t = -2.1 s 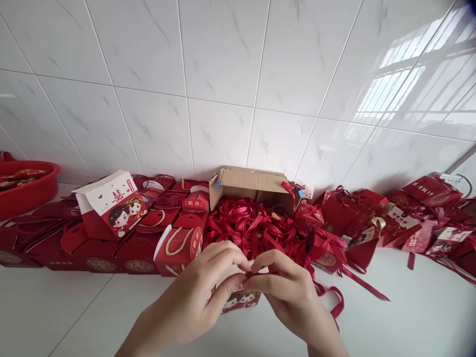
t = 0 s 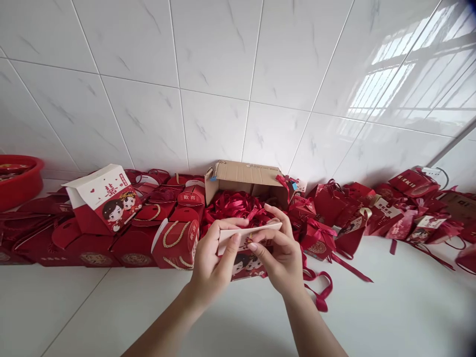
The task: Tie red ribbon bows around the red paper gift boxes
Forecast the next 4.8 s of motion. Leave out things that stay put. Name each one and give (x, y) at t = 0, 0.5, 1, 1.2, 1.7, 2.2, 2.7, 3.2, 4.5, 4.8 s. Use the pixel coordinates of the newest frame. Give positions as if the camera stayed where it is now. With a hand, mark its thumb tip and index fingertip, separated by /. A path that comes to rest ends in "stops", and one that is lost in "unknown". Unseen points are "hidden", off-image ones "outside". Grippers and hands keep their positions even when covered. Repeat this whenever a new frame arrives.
red and white cartoon couple gift box: (247, 251) (249, 253) (246, 243) (249, 243) (233, 264) (243, 254) (241, 254) (248, 246) (255, 239) (256, 237)
dark red strap handle: hidden hidden hidden hidden (219, 284) (226, 286) (232, 288) (221, 271) (231, 268) (234, 266)
left hand: (236, 234)/(239, 231) (244, 245)/(246, 236) (242, 232)/(223, 206) (225, 233)/(219, 232) (225, 253)/(212, 233) (229, 261)/(243, 258) (231, 278)/(241, 266) (240, 258)/(248, 255) (251, 319)/(252, 239) (243, 274)/(253, 249)
right hand: (251, 244)/(254, 244) (258, 239)/(266, 231) (252, 237)/(261, 242) (260, 235)/(269, 238) (241, 281)/(248, 282) (248, 276)/(253, 282) (250, 275)/(254, 279) (251, 267)/(251, 272) (260, 269)/(262, 283) (263, 267)/(267, 283)

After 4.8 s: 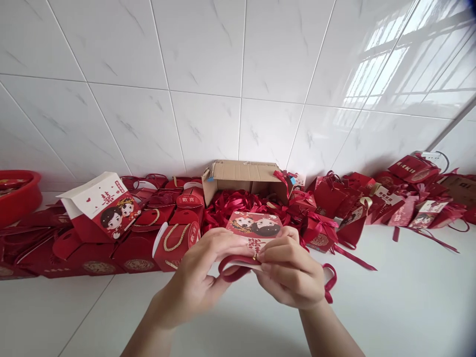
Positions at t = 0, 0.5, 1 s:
red and white cartoon couple gift box: (253, 235) (242, 239) (249, 259)
dark red strap handle: (232, 266) (225, 257) (232, 256)
left hand: (242, 273)/(249, 247) (226, 249)/(241, 244) (236, 253)/(227, 224)
right hand: (261, 264)/(265, 281) (250, 256)/(256, 260) (251, 260)/(269, 256)

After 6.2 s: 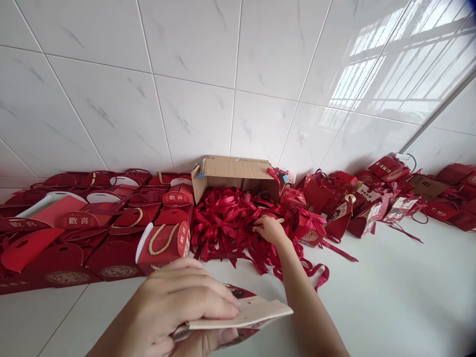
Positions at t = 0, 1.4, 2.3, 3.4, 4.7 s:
red and white cartoon couple gift box: (242, 312) (238, 255) (247, 255) (227, 249) (245, 250)
tan strap handle: hidden (264, 264) (261, 278) (442, 266) hidden
left hand: (232, 320)/(241, 320) (250, 262)/(267, 252) (250, 263)/(258, 274) (215, 248)/(220, 210) (237, 232)/(215, 220)
right hand: (256, 228)/(252, 226) (271, 271)/(274, 269) (265, 285)/(267, 288) (422, 252)/(387, 248) (255, 238)/(251, 242)

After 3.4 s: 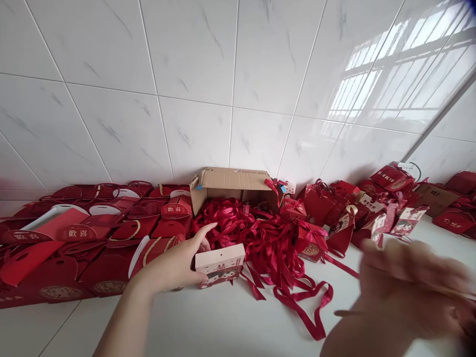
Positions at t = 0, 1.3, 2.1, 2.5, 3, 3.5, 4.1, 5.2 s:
red and white cartoon couple gift box: (221, 265) (235, 268) (235, 272) (246, 257) (249, 253) (238, 279) (245, 271) (239, 271)
tan strap handle: (439, 291) hidden hidden hidden (225, 245) (206, 271) (225, 300) (218, 300)
left hand: (209, 263)/(216, 223) (227, 248)/(205, 235) (231, 259)/(218, 249) (250, 258)/(231, 231) (226, 246)/(216, 261) (210, 252)/(197, 234) (225, 275)/(234, 292) (221, 273)/(234, 276)
right hand: (415, 274)/(382, 268) (246, 254)/(241, 258) (253, 254)/(251, 254) (249, 246)/(263, 246) (260, 238)/(273, 237) (237, 287)/(248, 278) (238, 296)/(250, 288) (231, 297)/(241, 286)

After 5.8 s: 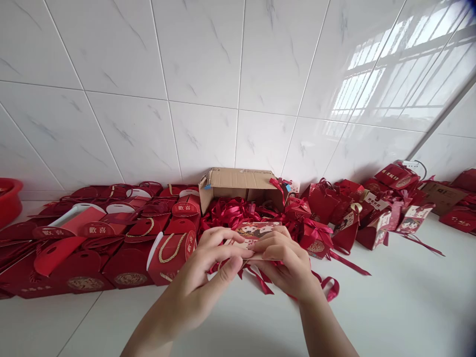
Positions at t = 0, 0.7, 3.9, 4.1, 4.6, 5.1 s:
red and white cartoon couple gift box: (254, 241) (256, 242) (269, 257) (274, 257) (295, 257) (376, 251)
tan strap handle: (244, 261) (250, 252) (261, 244) (260, 245) (292, 221) (383, 231)
left hand: (238, 259)/(255, 256) (242, 254)/(258, 245) (224, 299)/(228, 322) (230, 259)/(232, 276) (237, 258)/(244, 278) (234, 264)/(237, 287)
right hand: (253, 258)/(260, 264) (259, 254)/(264, 262) (275, 249)/(287, 249) (275, 249)/(287, 250) (300, 234)/(314, 233) (375, 231)/(387, 233)

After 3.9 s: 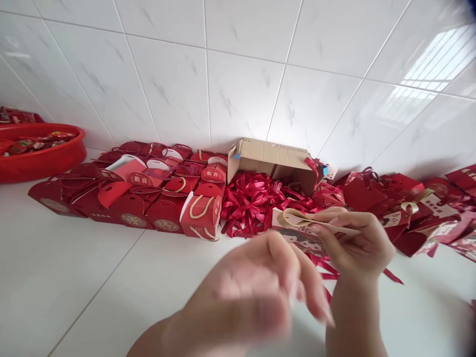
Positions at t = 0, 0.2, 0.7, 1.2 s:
red and white cartoon couple gift box: (305, 233) (311, 235) (330, 240) (421, 258)
tan strap handle: (296, 218) (296, 219) (334, 202) (441, 238)
left hand: (280, 264)/(276, 287) (272, 224)/(279, 241) (284, 224)/(293, 246) (282, 229)/(282, 254)
right hand: (312, 226)/(332, 229) (312, 227)/(331, 230) (343, 218)/(362, 220) (430, 236)/(446, 242)

